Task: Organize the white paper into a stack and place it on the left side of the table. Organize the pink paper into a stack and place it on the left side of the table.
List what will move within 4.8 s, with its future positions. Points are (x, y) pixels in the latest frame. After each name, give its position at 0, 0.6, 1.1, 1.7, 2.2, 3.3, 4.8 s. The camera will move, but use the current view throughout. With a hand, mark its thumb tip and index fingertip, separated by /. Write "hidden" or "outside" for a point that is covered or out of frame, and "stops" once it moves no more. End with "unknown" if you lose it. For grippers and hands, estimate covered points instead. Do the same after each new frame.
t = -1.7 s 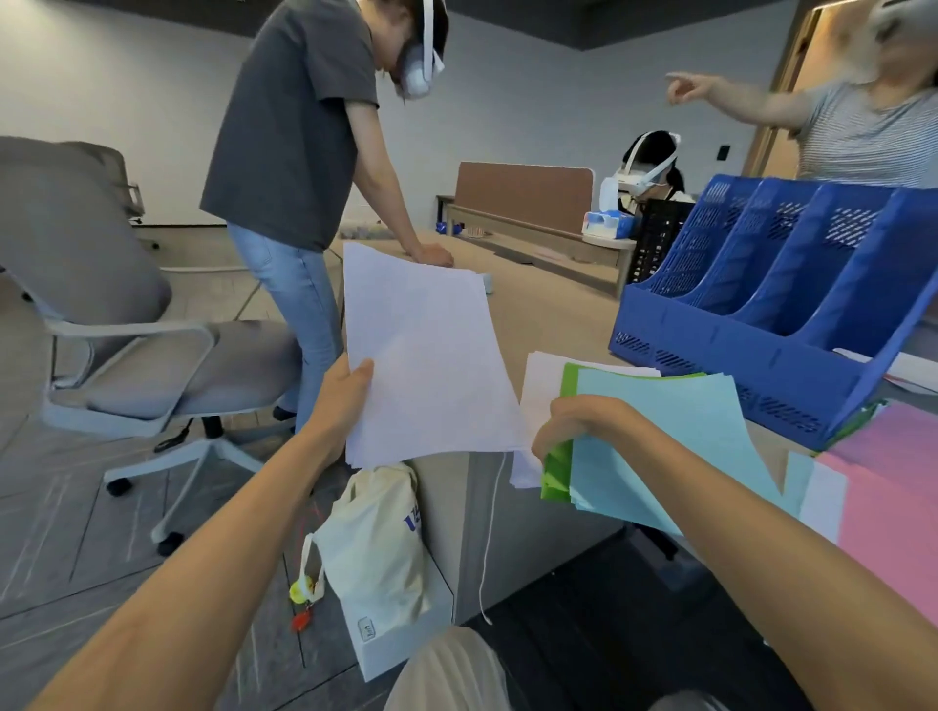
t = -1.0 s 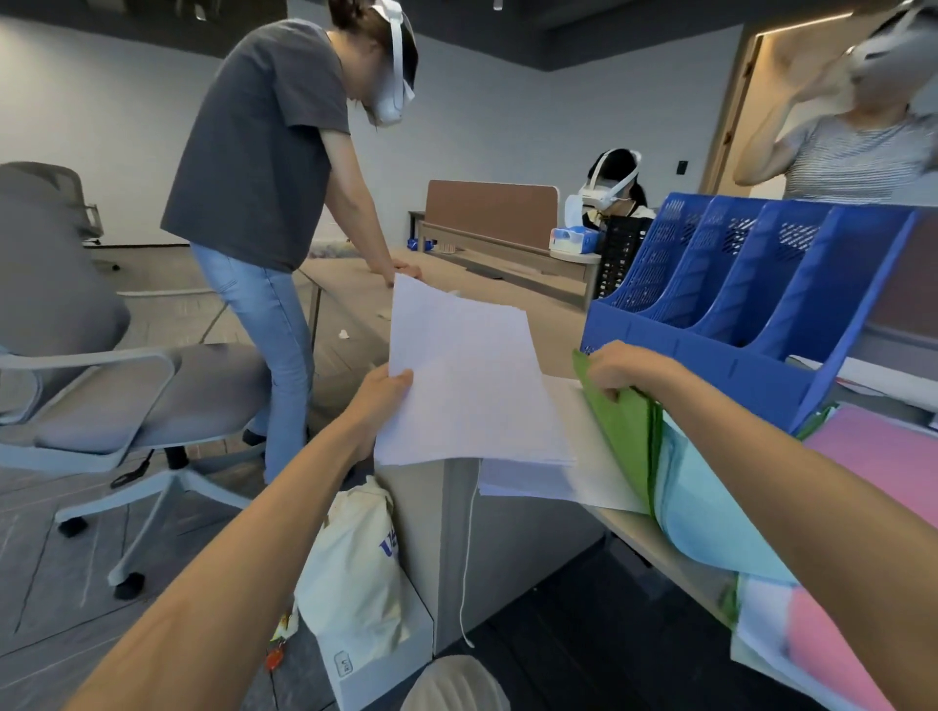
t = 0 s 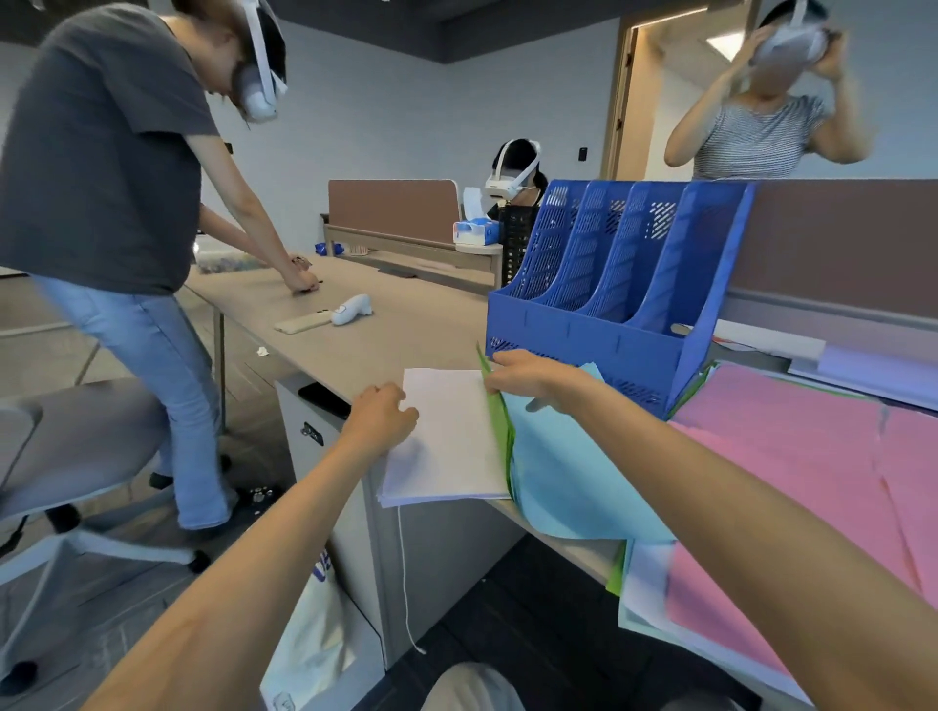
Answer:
white paper stack: (447, 437) (422, 427) stops
blue and green paper sheets: (564, 462) (497, 438) stops
pink paper stack: (777, 476) (777, 476) (809, 572) outside outside (881, 481) outside
left hand: (410, 407)/(399, 397) (647, 408)/(656, 413) (764, 469)/(737, 444) (818, 512)/(829, 510) outside (766, 428)/(729, 405) (836, 253)/(818, 235)
right hand: (492, 391)/(493, 366) (745, 403)/(755, 411) (910, 536)/outside outside outside outside outside

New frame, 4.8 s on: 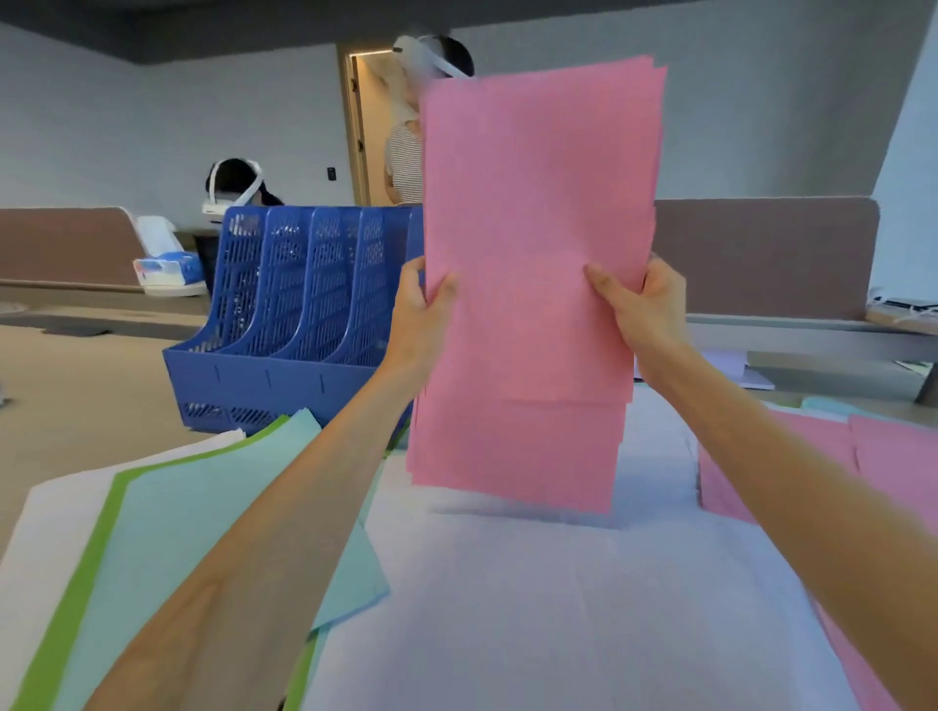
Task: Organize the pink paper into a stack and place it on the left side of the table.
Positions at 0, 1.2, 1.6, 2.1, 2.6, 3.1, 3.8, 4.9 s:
pink paper stack: (531, 286) (573, 403) (780, 424) outside outside outside outside outside
left hand: (454, 274)/(443, 258) (503, 409)/(507, 396) (693, 405)/(696, 404) (845, 514)/(860, 511) (845, 526)/(860, 525) (816, 486)/(777, 461) (853, 522)/(861, 523) (872, 446)/(846, 427)
right hand: (593, 268)/(604, 262) (643, 412)/(640, 395) (881, 407)/(889, 390) outside outside outside outside outside

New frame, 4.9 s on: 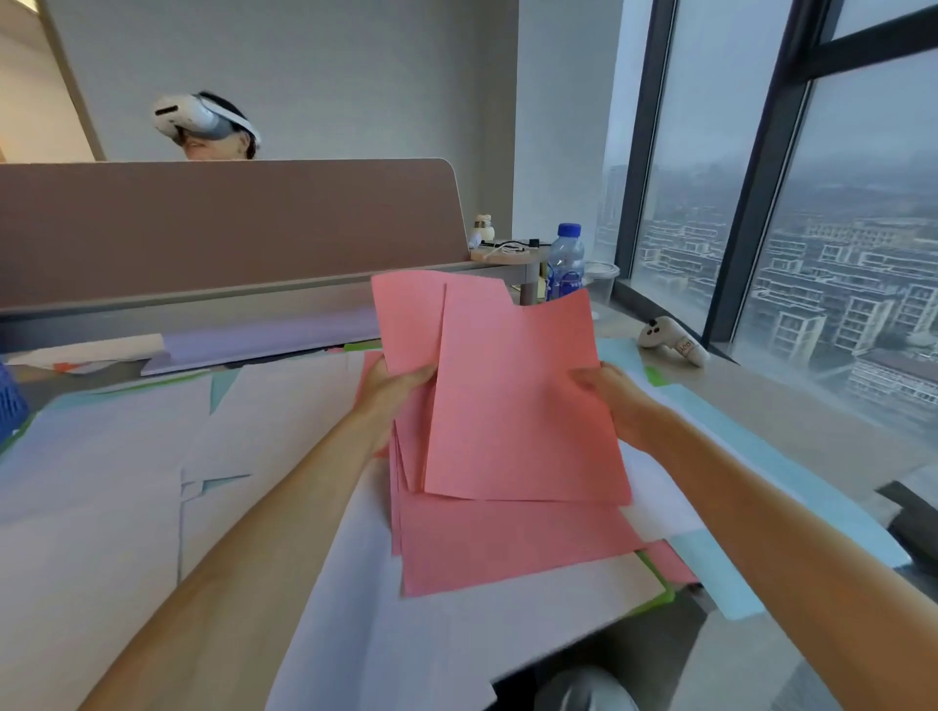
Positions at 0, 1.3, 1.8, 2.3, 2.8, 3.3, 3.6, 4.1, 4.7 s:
pink paper stack: (510, 425) (474, 416) (403, 345) (344, 281) (322, 313) (331, 318) (334, 305) (331, 298) (351, 329)
left hand: (442, 362)/(429, 352) (398, 378)/(390, 380) (345, 299)/(336, 279) (235, 227)/(221, 223) (204, 254)/(213, 282) (225, 278)/(228, 276) (210, 263)/(218, 285) (231, 291)/(236, 296) (254, 352)/(262, 363)
right hand: (570, 385)/(563, 384) (530, 383)/(530, 368) (451, 326)/(455, 310) (397, 265)/(423, 232) (373, 259)/(383, 236) (377, 277)/(405, 248) (394, 251)/(411, 230) (407, 280)/(415, 277) (413, 363)/(420, 352)

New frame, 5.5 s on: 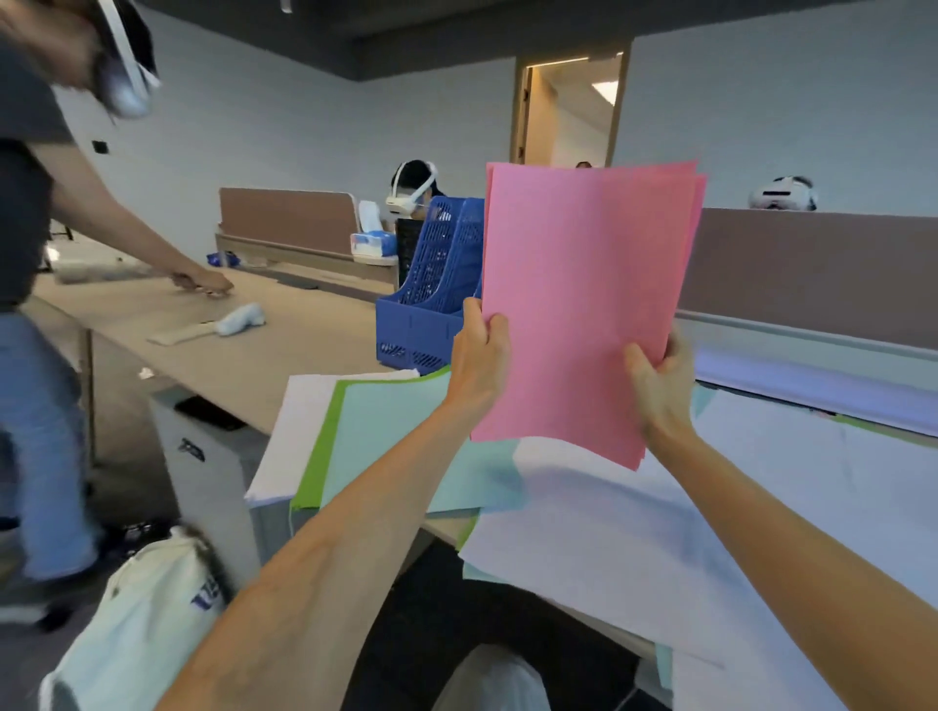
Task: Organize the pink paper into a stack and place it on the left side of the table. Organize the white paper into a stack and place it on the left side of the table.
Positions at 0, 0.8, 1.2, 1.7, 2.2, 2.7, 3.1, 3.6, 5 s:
blue and green paper sheets: (388, 432) (388, 432) (388, 432) (432, 459) (398, 455) (305, 479) stops
pink paper stack: (579, 311) (370, 367) (239, 391) (188, 411) (185, 391) (219, 362) (396, 408) (447, 451) (448, 411)
white paper stack: (586, 535) (586, 535) (586, 535) (586, 535) (586, 535) (586, 535) (586, 535) (586, 535) (664, 493)
left hand: (494, 319)/(490, 327) (308, 358)/(321, 337) (173, 399)/(187, 383) (115, 415)/(133, 395) (105, 398)/(123, 382) (140, 362)/(155, 351) (331, 397)/(347, 391) (364, 425)/(352, 413) (603, 407)/(577, 389)
right hand: (632, 353)/(627, 338) (440, 368)/(437, 366) (359, 419)/(389, 413) (321, 453)/(364, 414) (333, 443)/(354, 423) (340, 366)/(351, 408) (446, 380)/(447, 384) (501, 414)/(509, 407) (738, 424)/(758, 402)

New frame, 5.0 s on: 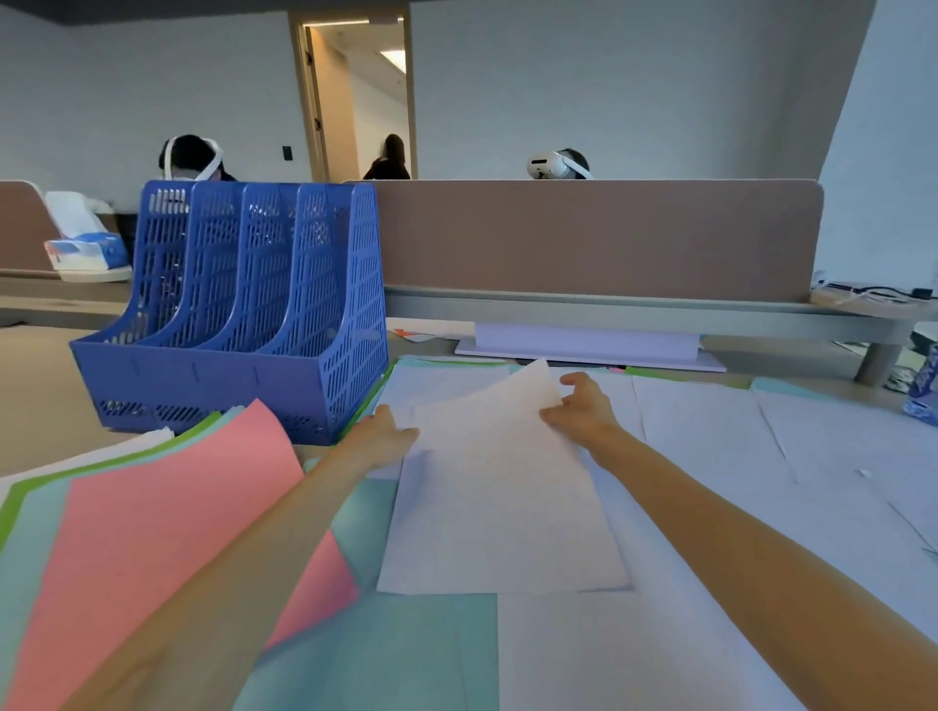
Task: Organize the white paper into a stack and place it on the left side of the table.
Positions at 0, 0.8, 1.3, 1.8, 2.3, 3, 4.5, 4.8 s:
white paper stack: (498, 491) (454, 419) (463, 434) (494, 431) (513, 423) (504, 325) (920, 679) (889, 601)
left hand: (415, 425)/(386, 406) (414, 402)/(388, 398) (398, 389)/(387, 411) (438, 394)/(429, 391) (468, 397)/(445, 395) (444, 318)/(430, 294) (655, 519)/(669, 532) (670, 525)/(685, 528)
right hand: (548, 410)/(562, 381) (498, 395)/(512, 380) (552, 408)/(558, 404) (555, 397)/(566, 410) (565, 401)/(569, 411) (546, 338)/(560, 330) (917, 544)/(924, 549) outside

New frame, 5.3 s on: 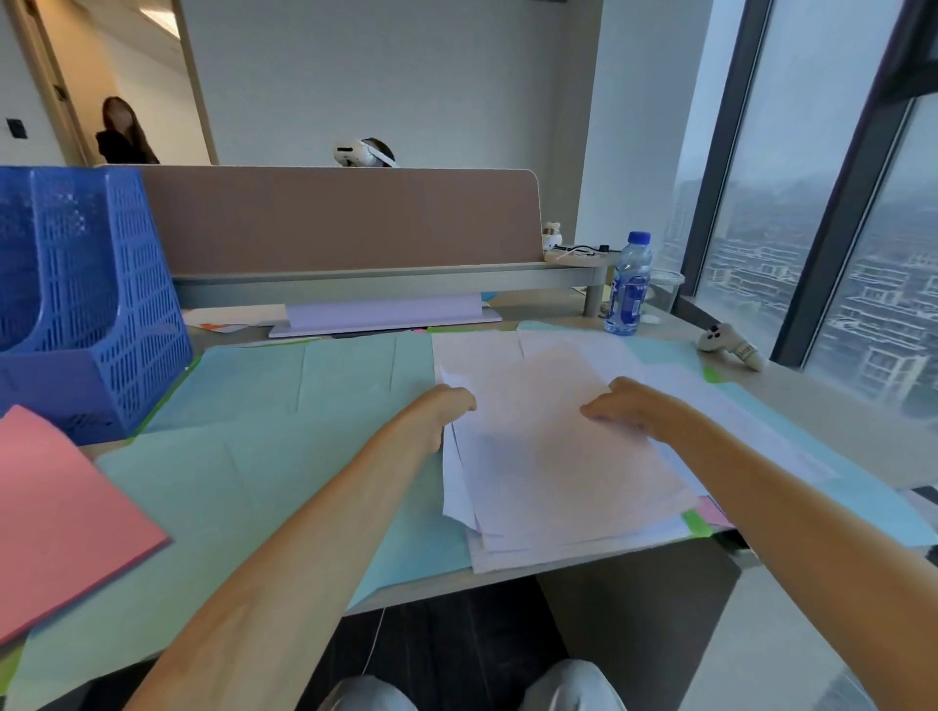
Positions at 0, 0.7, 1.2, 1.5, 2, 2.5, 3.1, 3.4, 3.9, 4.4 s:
white paper stack: (557, 447) (636, 433) (578, 406) (563, 393) (567, 400) (552, 373) (502, 315) (437, 199) (402, 279) (387, 308)
left hand: (471, 403)/(455, 395) (484, 385)/(463, 392) (455, 366)/(447, 365) (450, 358)/(443, 356) (444, 369)/(455, 366) (452, 348)/(452, 349) (464, 286)/(456, 265) (371, 196)/(371, 173) (329, 281)/(323, 273) (309, 310)/(307, 307)
right hand: (588, 414)/(596, 407) (678, 395)/(695, 393) (629, 370)/(642, 370) (621, 365)/(631, 367) (611, 357)/(616, 360) (617, 346)/(617, 343) (527, 298)/(538, 307) (483, 212)/(491, 199) (444, 283)/(451, 271) (439, 323)/(442, 310)

